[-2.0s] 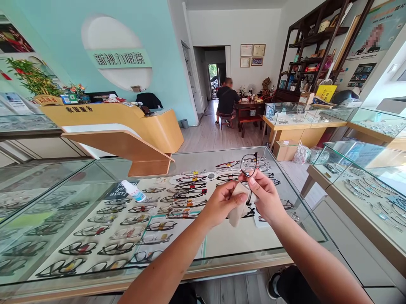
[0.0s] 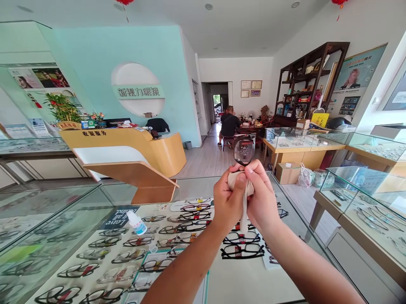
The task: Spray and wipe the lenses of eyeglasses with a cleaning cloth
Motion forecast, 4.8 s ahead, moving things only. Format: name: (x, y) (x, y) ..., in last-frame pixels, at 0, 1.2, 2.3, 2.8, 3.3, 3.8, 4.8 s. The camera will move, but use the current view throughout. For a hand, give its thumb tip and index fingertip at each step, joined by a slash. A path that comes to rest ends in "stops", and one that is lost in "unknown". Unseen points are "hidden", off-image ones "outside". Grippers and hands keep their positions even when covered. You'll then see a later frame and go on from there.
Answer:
black-framed eyeglasses: (244, 166) (247, 162) (242, 170) (232, 180) (236, 175) (240, 176) (236, 179)
beige cleaning cloth: (241, 189) (245, 188) (225, 187) (224, 184) (228, 183) (231, 187) (229, 180)
left hand: (246, 172)/(247, 170) (256, 178)/(252, 172) (222, 156)/(225, 164) (221, 157)/(224, 166) (234, 169)/(231, 166) (231, 168)/(232, 170) (237, 165)/(230, 164)
right hand: (248, 166)/(250, 175) (251, 161)/(250, 167) (245, 165)/(244, 172) (230, 177)/(232, 182) (234, 173)/(234, 180) (237, 171)/(238, 179) (234, 172)/(235, 182)

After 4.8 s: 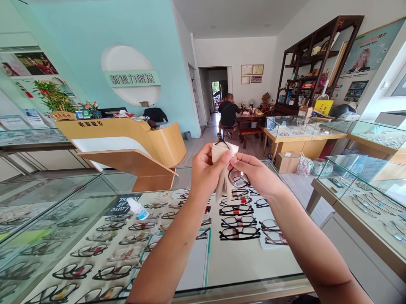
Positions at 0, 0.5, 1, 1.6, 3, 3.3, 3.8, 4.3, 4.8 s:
black-framed eyeglasses: (231, 165) (236, 164) (232, 162) (245, 158) (226, 143) (226, 142) (231, 137) (234, 136) (235, 137)
beige cleaning cloth: (224, 167) (228, 173) (222, 171) (216, 162) (189, 161) (190, 161) (192, 159) (195, 161) (197, 165)
left hand: (232, 151)/(225, 150) (229, 154)/(228, 152) (213, 140)/(216, 154) (245, 169)/(227, 135) (223, 153)/(192, 133) (222, 151)/(193, 134) (223, 149)/(195, 126) (224, 148)/(201, 128) (224, 152)/(198, 131)
right hand: (229, 158)/(230, 169) (234, 157)/(235, 167) (230, 157)/(232, 167) (247, 155)/(251, 171) (241, 158)/(259, 128) (243, 155)/(260, 126) (249, 152)/(263, 125) (254, 149)/(265, 121) (251, 150)/(262, 120)

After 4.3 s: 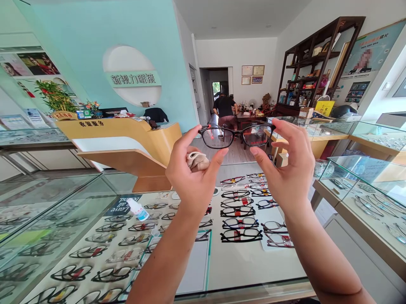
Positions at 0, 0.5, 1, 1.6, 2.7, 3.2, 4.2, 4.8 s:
black-framed eyeglasses: (237, 135) (238, 136) (239, 136) (238, 136) (240, 137) (237, 136) (238, 144) (239, 145)
beige cleaning cloth: (197, 161) (199, 165) (200, 166) (199, 162) (203, 157) (201, 162) (207, 165) (207, 166)
left hand: (227, 148)/(203, 127) (226, 152)/(201, 130) (231, 155)/(202, 133) (228, 150)/(202, 128) (230, 150)/(209, 133) (229, 151)/(203, 130) (236, 154)/(203, 135) (240, 158)/(202, 138)
right hand: (258, 149)/(270, 120) (254, 150)/(266, 120) (254, 151)/(264, 121) (258, 152)/(271, 123) (257, 152)/(273, 123) (253, 152)/(266, 125) (277, 138)/(269, 135) (277, 135)/(271, 137)

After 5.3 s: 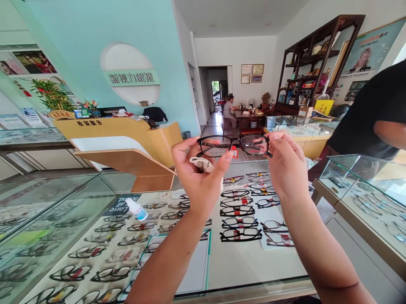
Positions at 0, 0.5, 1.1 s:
black-framed eyeglasses: (236, 144) (236, 151) (266, 151)
beige cleaning cloth: (203, 165) (228, 200) (224, 206)
left hand: (236, 153)/(201, 143) (232, 148)/(236, 155) (241, 155)/(246, 166)
right hand: (271, 136)/(268, 142) (240, 170)/(236, 138) (259, 171)/(264, 162)

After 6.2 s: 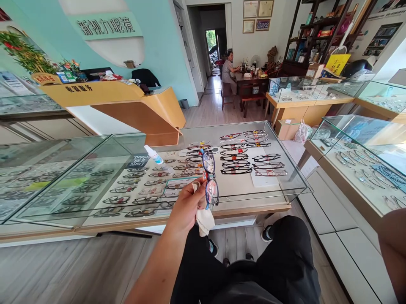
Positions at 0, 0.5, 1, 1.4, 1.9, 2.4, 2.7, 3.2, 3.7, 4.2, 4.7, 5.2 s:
beige cleaning cloth: (204, 220) (208, 217) (218, 178) (222, 161) (220, 162) (211, 156) (212, 151) (221, 148) (221, 163) (223, 165) stops
blue and black eyeglasses: (210, 177) (215, 175) (221, 142) (226, 132) (231, 136) (240, 136) (241, 129) (245, 125) (261, 118) (254, 121) (252, 124) (247, 125)
small white spray bottle: (154, 155) (154, 155) (154, 155) (154, 155) (154, 155) (154, 155) (154, 155) (154, 155) (154, 155) (154, 155) (150, 155) (207, 128)
left hand: (208, 183)/(208, 185) (213, 181)/(212, 184) (224, 146)/(224, 154) (230, 134)/(228, 143) (231, 139)/(228, 143) (207, 128)/(213, 131) (210, 128)/(215, 128) (232, 145)/(232, 143) (221, 143)/(224, 139) (188, 134)/(179, 126) (154, 147)/(149, 147) (206, 122)/(210, 131)

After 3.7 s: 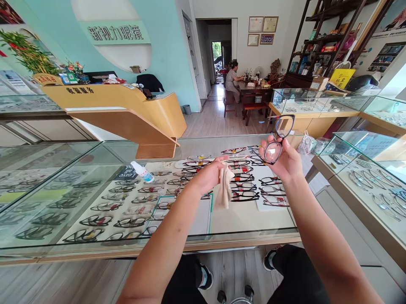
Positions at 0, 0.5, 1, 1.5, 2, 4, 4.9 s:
blue and black eyeglasses: (278, 139) (267, 141) (264, 144) (258, 146) (240, 157) (249, 152) (252, 148)
small white spray bottle: (143, 172) (143, 172) (139, 174) (209, 149) (214, 161) hidden (98, 193)
left hand: (225, 165)/(229, 158) (186, 153)/(175, 143) (144, 165)/(140, 164) (209, 140)/(212, 149) (206, 146)/(219, 167) unknown
right hand: (283, 139)/(280, 142) (267, 145)/(269, 148) (264, 147)/(266, 147) (259, 148)/(260, 150) (244, 159)/(244, 161) (254, 152)/(253, 153) (258, 149)/(257, 150)

